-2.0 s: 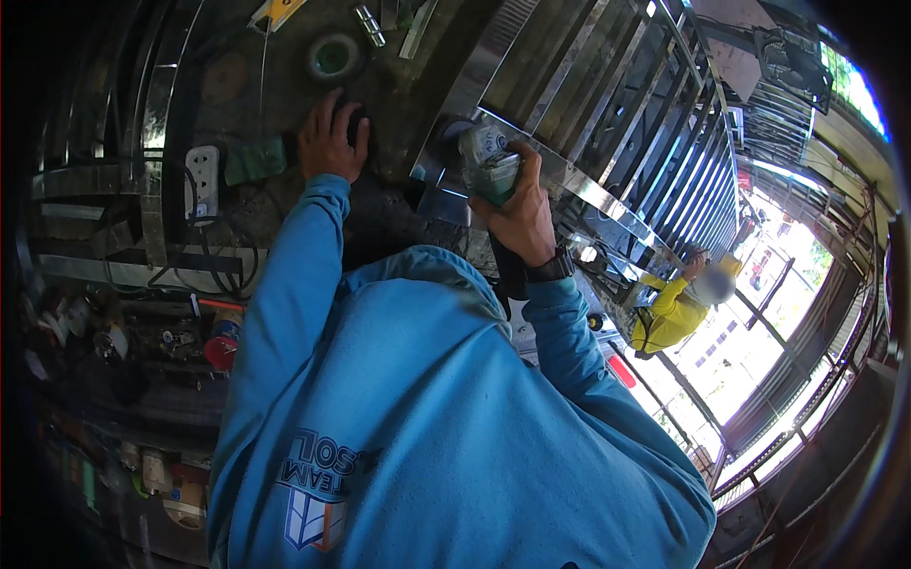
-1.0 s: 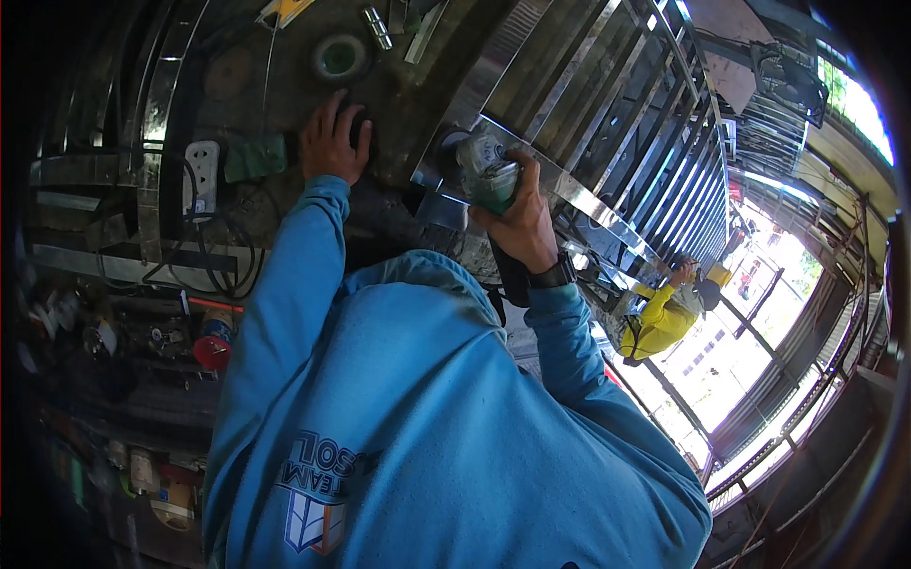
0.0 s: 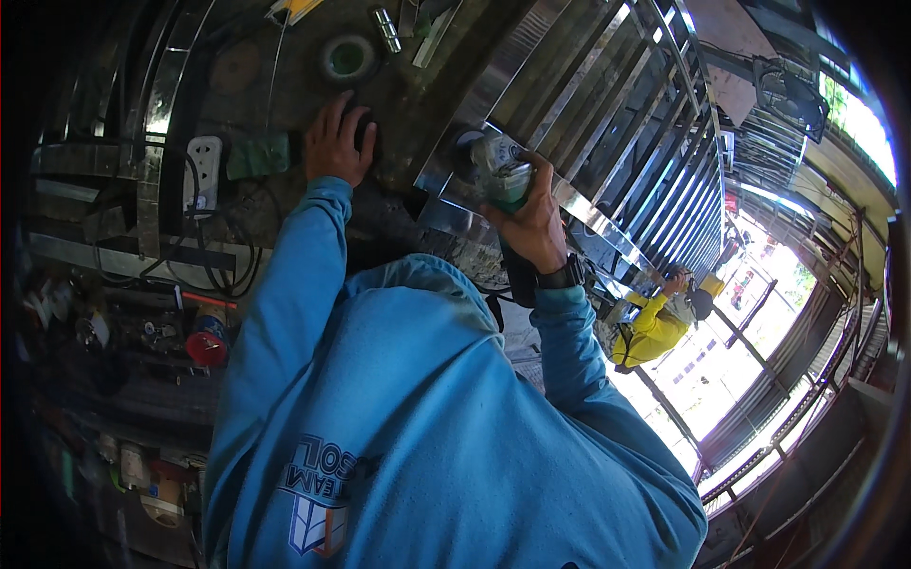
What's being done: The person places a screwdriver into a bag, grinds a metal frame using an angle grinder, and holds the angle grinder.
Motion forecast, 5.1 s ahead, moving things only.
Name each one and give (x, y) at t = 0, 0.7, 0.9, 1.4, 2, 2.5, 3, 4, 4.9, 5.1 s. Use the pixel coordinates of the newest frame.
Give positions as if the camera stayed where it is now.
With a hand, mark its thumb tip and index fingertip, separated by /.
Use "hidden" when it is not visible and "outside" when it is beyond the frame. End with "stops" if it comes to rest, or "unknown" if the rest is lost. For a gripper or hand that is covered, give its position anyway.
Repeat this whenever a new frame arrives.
green and silver angle grinder: (510, 189) (515, 188) (511, 192) (507, 198) (502, 259) (513, 237) (518, 196) (510, 194) stops
right hand: (490, 208)/(528, 153) (495, 206)/(534, 151) (492, 210)/(528, 155) (491, 217)/(529, 161) (483, 269)/(530, 224) (490, 249)/(540, 212) (499, 204)/(546, 172) (491, 200)/(539, 166) (493, 199)/(543, 162) (497, 197)/(540, 159)

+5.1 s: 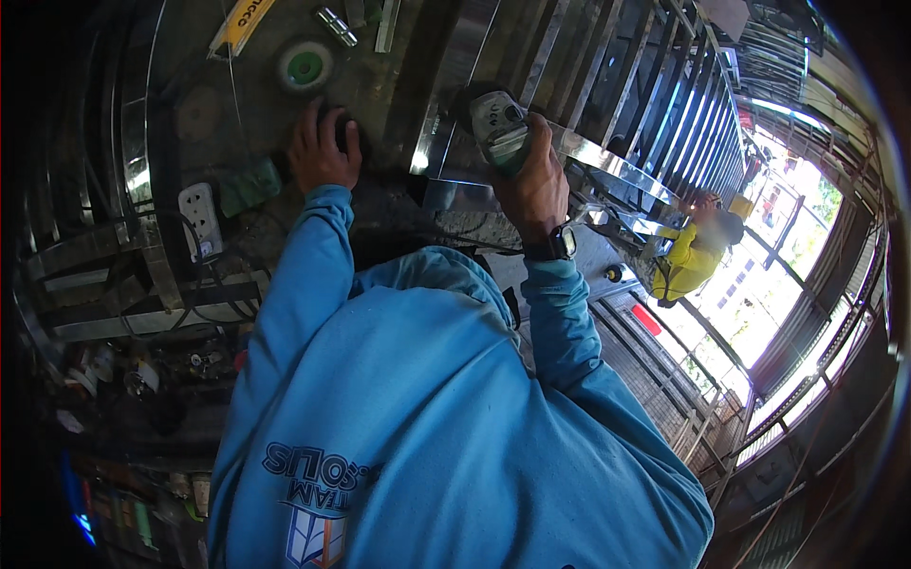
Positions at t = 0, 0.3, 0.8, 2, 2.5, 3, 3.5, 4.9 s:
green and silver angle grinder: (510, 152) (513, 150) (515, 150) (516, 148) (514, 151) (511, 157) (515, 156) (478, 205)
right hand: (499, 164)/(534, 116) (500, 165)/(540, 116) (501, 165)/(538, 117) (505, 160)/(542, 113) (504, 166)/(537, 115) (506, 170)/(535, 119) (506, 171)/(537, 120) (466, 218)/(500, 167)

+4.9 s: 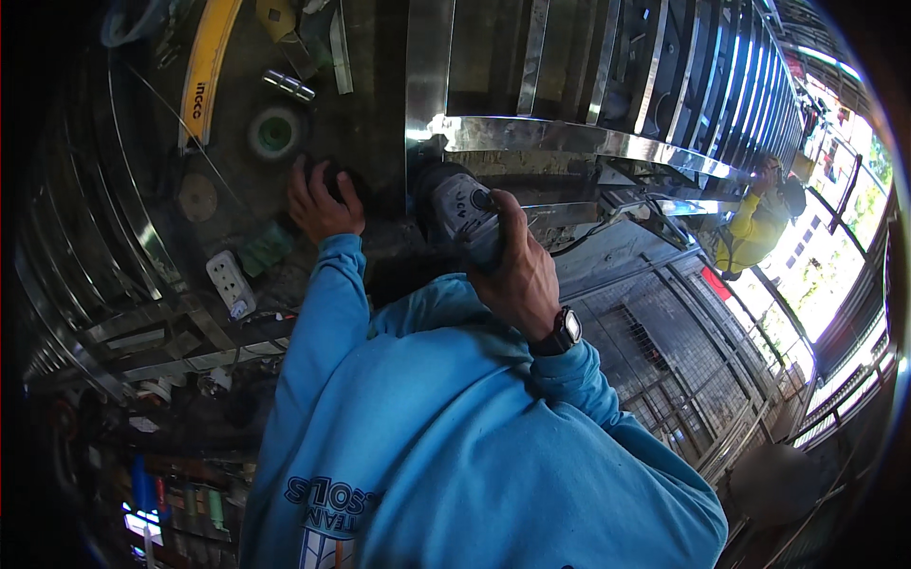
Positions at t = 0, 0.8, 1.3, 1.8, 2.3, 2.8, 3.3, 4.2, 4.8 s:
green and silver angle grinder: (483, 240) (477, 208) (485, 214) (490, 220) (499, 204) (500, 190) (515, 258) (584, 312) (491, 296)
left hand: (343, 172)/(324, 161) (343, 175)/(322, 164) (345, 174)/(325, 163) (344, 173)/(328, 161) (347, 171)/(328, 161) (346, 170)/(328, 159) (344, 166)/(328, 154) (371, 244)/(361, 234) (471, 320)/(499, 280)
right hand: (472, 254)/(502, 195) (462, 224)/(499, 157) (469, 230)/(505, 164) (477, 235)/(509, 171) (486, 215)/(518, 153) (488, 204)/(514, 141) (501, 270)/(536, 213) (565, 316)/(620, 286) (477, 320)/(552, 268)

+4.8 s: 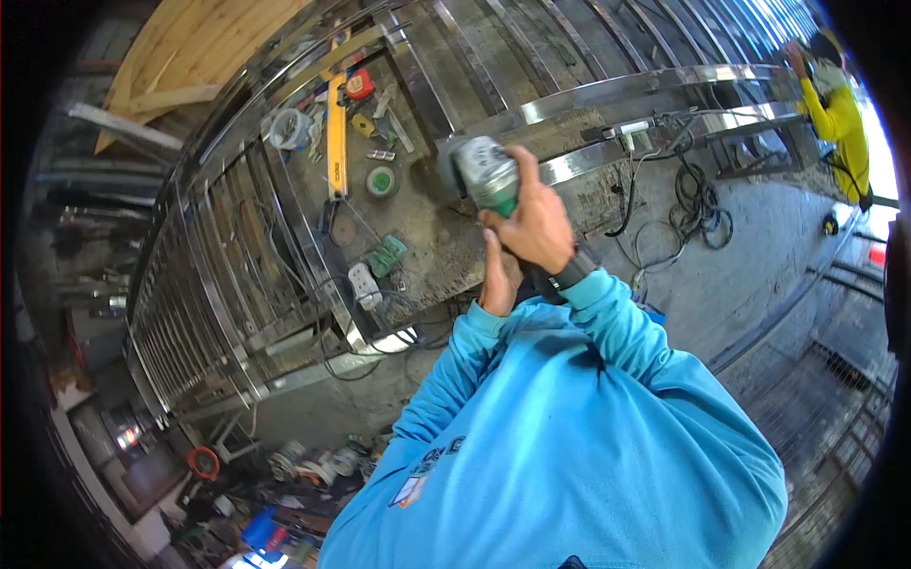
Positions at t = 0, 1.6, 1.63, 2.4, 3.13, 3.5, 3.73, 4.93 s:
green and silver angle grinder: (503, 203) (450, 212) (450, 211) (450, 203) (455, 195) stops
left hand: (496, 229)/(537, 219) (434, 210)/(456, 226) (433, 210)/(455, 226) (436, 194)/(455, 210) (440, 188)/(460, 205) (439, 182)/(458, 199) (438, 182)/(457, 199) (432, 186)/(453, 205)
right hand: (489, 216)/(514, 152) (436, 211)/(473, 164) (435, 212)/(472, 164) (436, 215)/(476, 169) (439, 205)/(480, 158) (439, 199)/(480, 154) (439, 202)/(475, 153) (435, 202)/(467, 151)

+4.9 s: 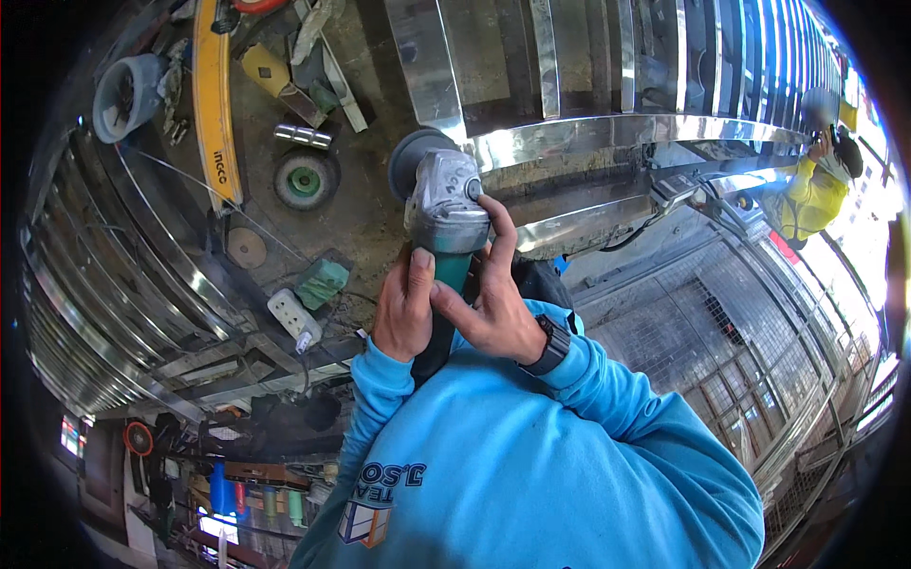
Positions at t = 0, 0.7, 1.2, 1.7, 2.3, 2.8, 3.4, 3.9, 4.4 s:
green and silver angle grinder: (450, 260) (531, 255) (545, 267) (500, 287) (457, 304) (451, 289) (453, 288) (450, 280) (452, 274)
left hand: (422, 252)/(438, 252) (452, 332)/(466, 305) (366, 332)/(373, 328) (430, 322)/(437, 282) (393, 305)/(433, 272) (414, 285)/(435, 286) (475, 313)/(469, 276) (471, 300)/(462, 262) (477, 292)/(469, 257)
right hand: (433, 290)/(489, 196) (523, 265)/(590, 202) (558, 257)/(596, 190) (478, 296)/(547, 215) (449, 332)/(524, 257) (441, 309)/(496, 236) (448, 314)/(495, 232) (452, 304)/(499, 224) (456, 299)/(506, 219)

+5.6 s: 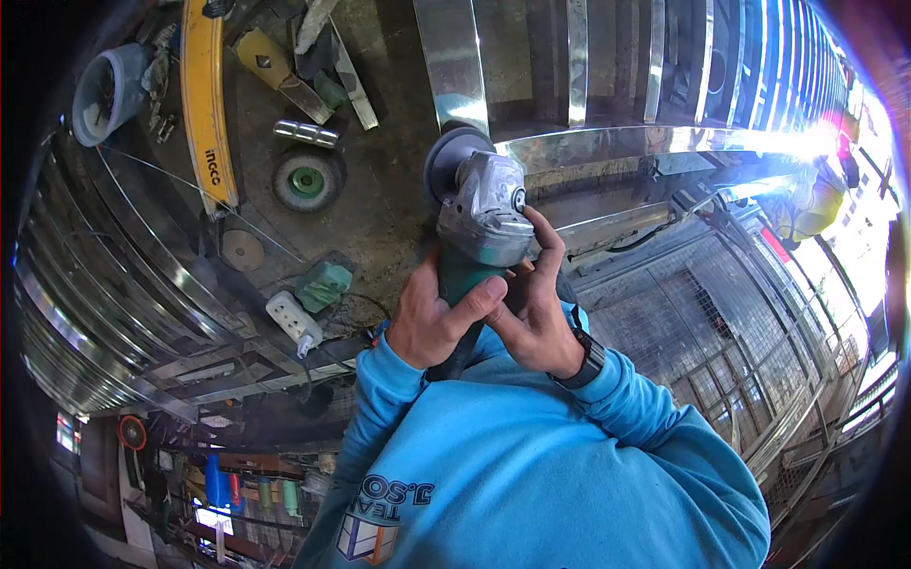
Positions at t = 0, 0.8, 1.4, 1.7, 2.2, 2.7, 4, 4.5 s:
green and silver angle grinder: (473, 270) (480, 290) (476, 272) (476, 270) (480, 291) (483, 279) (481, 266) (482, 286)
left hand: (501, 288)/(487, 243) (506, 310)/(487, 269) (505, 294)/(487, 249) (507, 291)/(487, 245) (507, 309)/(484, 270) (512, 299)/(486, 259) (512, 286)/(486, 240) (512, 304)/(484, 265)
right hand: (478, 302)/(532, 207) (483, 324)/(531, 237) (480, 306)/(539, 211) (480, 304)/(537, 208) (483, 322)/(537, 233) (486, 313)/(543, 219) (490, 300)/(543, 205) unknown

